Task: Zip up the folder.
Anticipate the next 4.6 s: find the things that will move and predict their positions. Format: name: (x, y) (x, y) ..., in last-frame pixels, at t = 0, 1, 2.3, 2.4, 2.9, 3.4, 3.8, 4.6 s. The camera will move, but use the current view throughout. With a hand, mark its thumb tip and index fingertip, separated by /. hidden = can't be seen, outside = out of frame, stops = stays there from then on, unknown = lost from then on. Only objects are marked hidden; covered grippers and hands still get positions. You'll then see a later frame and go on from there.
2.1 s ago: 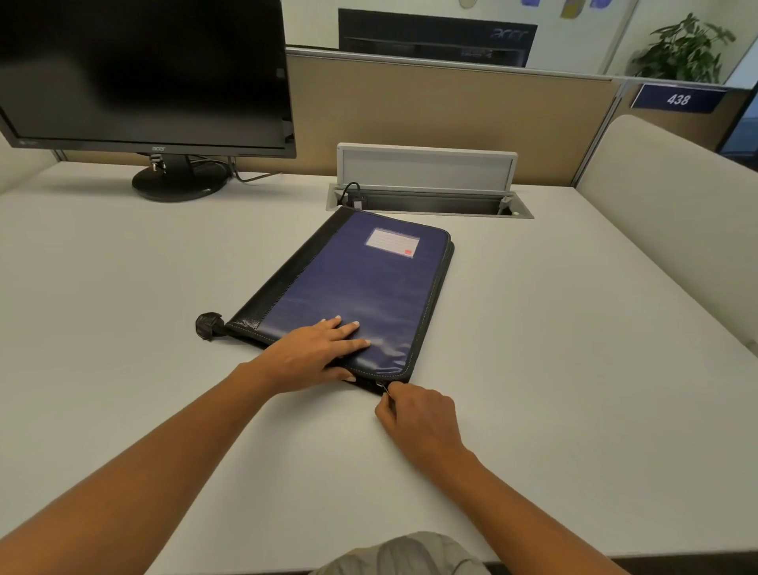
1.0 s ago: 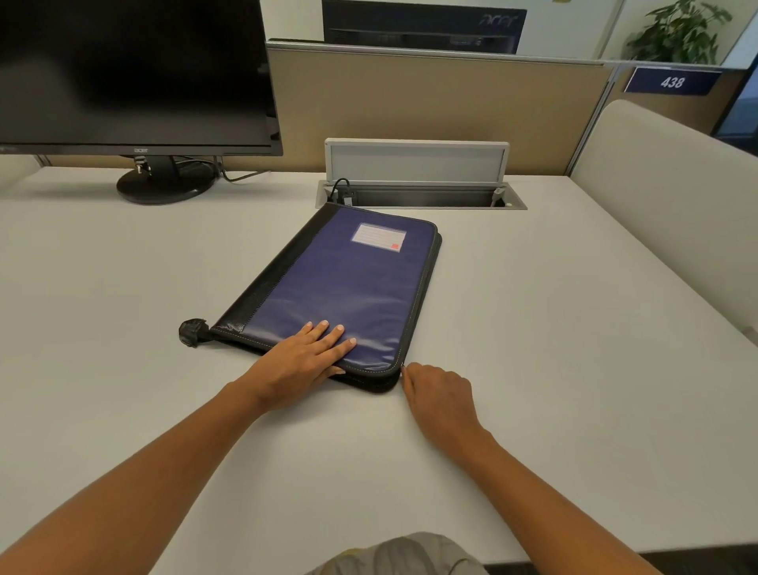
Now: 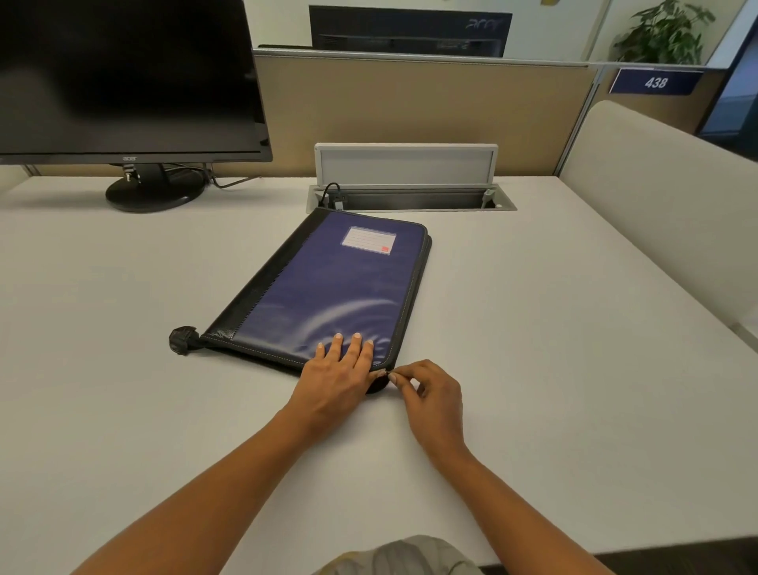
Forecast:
blue and black zip folder: (326, 293) (323, 292) (318, 289) (316, 287) (310, 288) (312, 285) (309, 274) (301, 223)
left hand: (372, 372)/(366, 335) (373, 369)/(358, 336) (362, 353)/(353, 324) (356, 347)/(348, 321) (347, 360)/(339, 327) (339, 356)/(339, 318) (343, 324)/(328, 311) (292, 248)/(300, 240)
right hand: (392, 374)/(389, 373) (380, 381)/(378, 383) (344, 378)/(345, 381) (342, 373)/(342, 375) (359, 363)/(361, 367) (369, 338)/(372, 342) (363, 324)/(363, 329) (303, 269)/(308, 270)

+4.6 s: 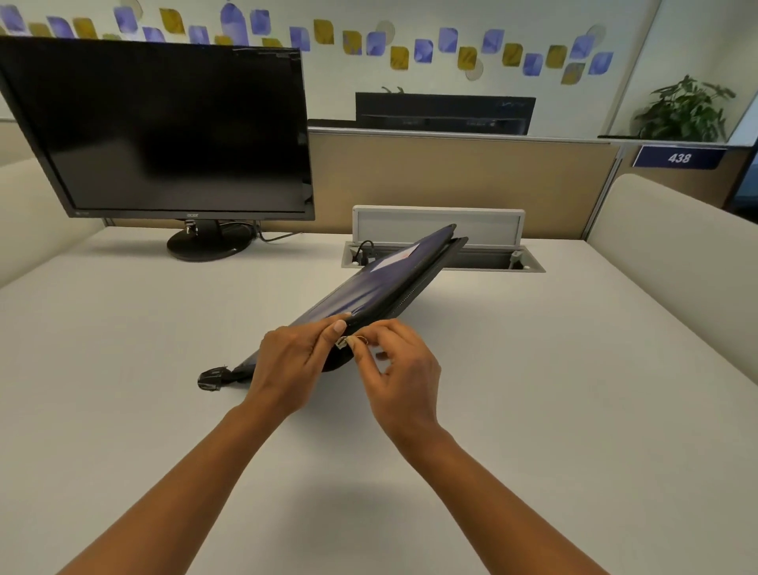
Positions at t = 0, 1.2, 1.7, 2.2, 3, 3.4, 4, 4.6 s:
blue and black zip folder: (353, 299) (336, 278) stops
left hand: (345, 322)/(348, 312) (289, 282)/(313, 297) (287, 284)/(308, 309) (285, 282)/(309, 305) (282, 288)/(301, 321) (284, 292)/(301, 325) (279, 291)/(301, 320) (311, 286)/(321, 271)
right hand: (352, 341)/(355, 341) (325, 260)/(329, 252) (333, 257)/(337, 249) (311, 278)/(315, 264) (343, 250)/(344, 243) (350, 252)/(351, 246) (340, 273)/(342, 262) (335, 266)/(334, 260)

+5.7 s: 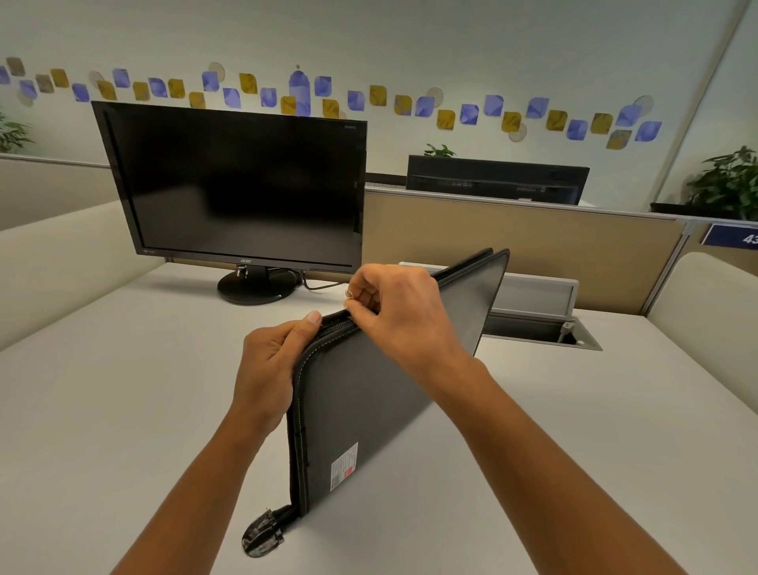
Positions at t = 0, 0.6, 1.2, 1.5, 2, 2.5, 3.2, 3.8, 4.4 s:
left hand: (316, 313)/(339, 336) (314, 316)/(341, 339) (319, 316)/(341, 343) (319, 316)/(342, 338) (313, 314)/(341, 328) (311, 313)/(338, 319) (314, 314)/(328, 342) (299, 313)/(319, 361) (303, 310)/(326, 345)
right hand: (343, 296)/(345, 292) (362, 287)/(367, 290) (361, 293)/(365, 299) (354, 304)/(359, 308) (336, 308)/(340, 311) (331, 306)/(333, 306) (338, 284)/(348, 282) (300, 307)/(305, 309) (312, 297)/(318, 296)

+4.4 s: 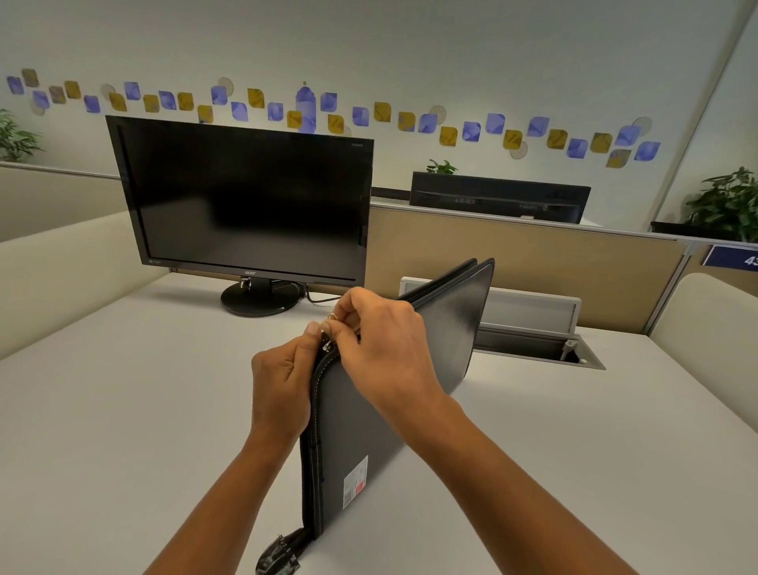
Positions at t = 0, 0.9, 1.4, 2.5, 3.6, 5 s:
blue and black zip folder: (388, 385) (388, 383) (389, 385) (385, 387) (385, 385) (332, 414)
left hand: (311, 328)/(332, 362) (314, 327)/(317, 373) (311, 332)/(323, 372) (364, 315)/(358, 327) (361, 309)/(355, 322) (424, 408)/(424, 386)
right hand: (320, 315)/(326, 314) (395, 286)/(404, 287) (393, 292)/(400, 296) (396, 292)/(401, 287) (494, 280)/(501, 285) (436, 415)/(439, 415)

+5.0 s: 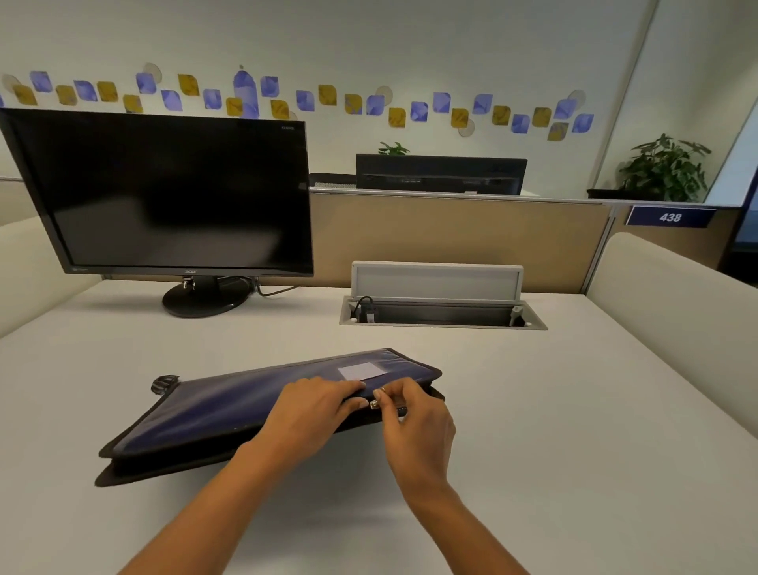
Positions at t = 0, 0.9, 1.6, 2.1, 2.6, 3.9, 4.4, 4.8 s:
blue and black zip folder: (275, 403) (244, 420) (232, 418) (244, 384) (245, 372) (290, 393) (327, 416) (332, 406)
left hand: (368, 385)/(369, 364) (328, 405)/(320, 407) (355, 368)/(336, 367) (301, 359)/(299, 358) (275, 347)/(283, 350) (368, 364)/(378, 371) (281, 356)/(274, 340) (257, 346)/(270, 370)
right hand: (379, 390)/(382, 390) (419, 381)/(419, 385) (377, 345)/(380, 351) (384, 304)/(387, 308) (397, 293)/(398, 297) (377, 407)/(379, 382) (462, 335)/(439, 343) (442, 279)/(417, 296)

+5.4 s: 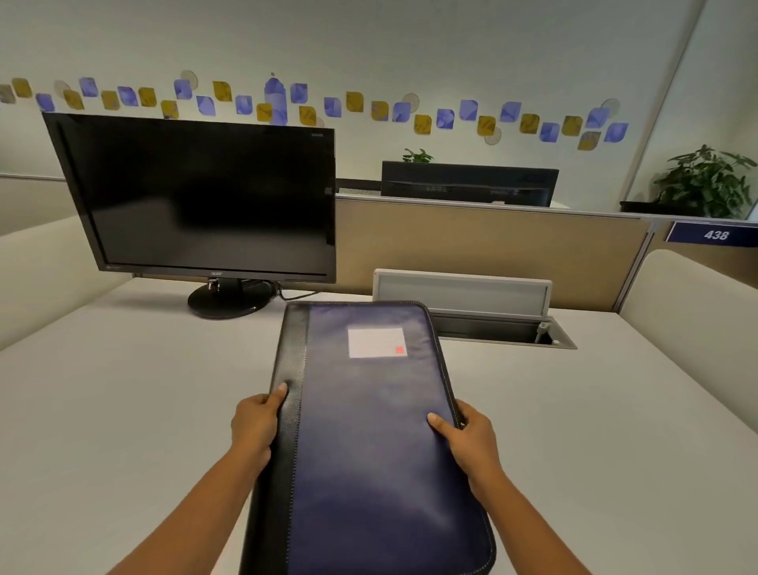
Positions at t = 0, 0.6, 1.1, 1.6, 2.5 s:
blue and black zip folder: (365, 427) (364, 450) (365, 453) (372, 446) (381, 429)
left hand: (287, 382)/(289, 408) (292, 411)/(284, 424) (326, 444)/(298, 412) (337, 441)/(310, 408) (354, 443)/(330, 410)
right hand: (427, 414)/(438, 403) (426, 435)/(440, 432) (423, 436)/(441, 419) (397, 454)/(423, 424) (400, 445)/(426, 415)

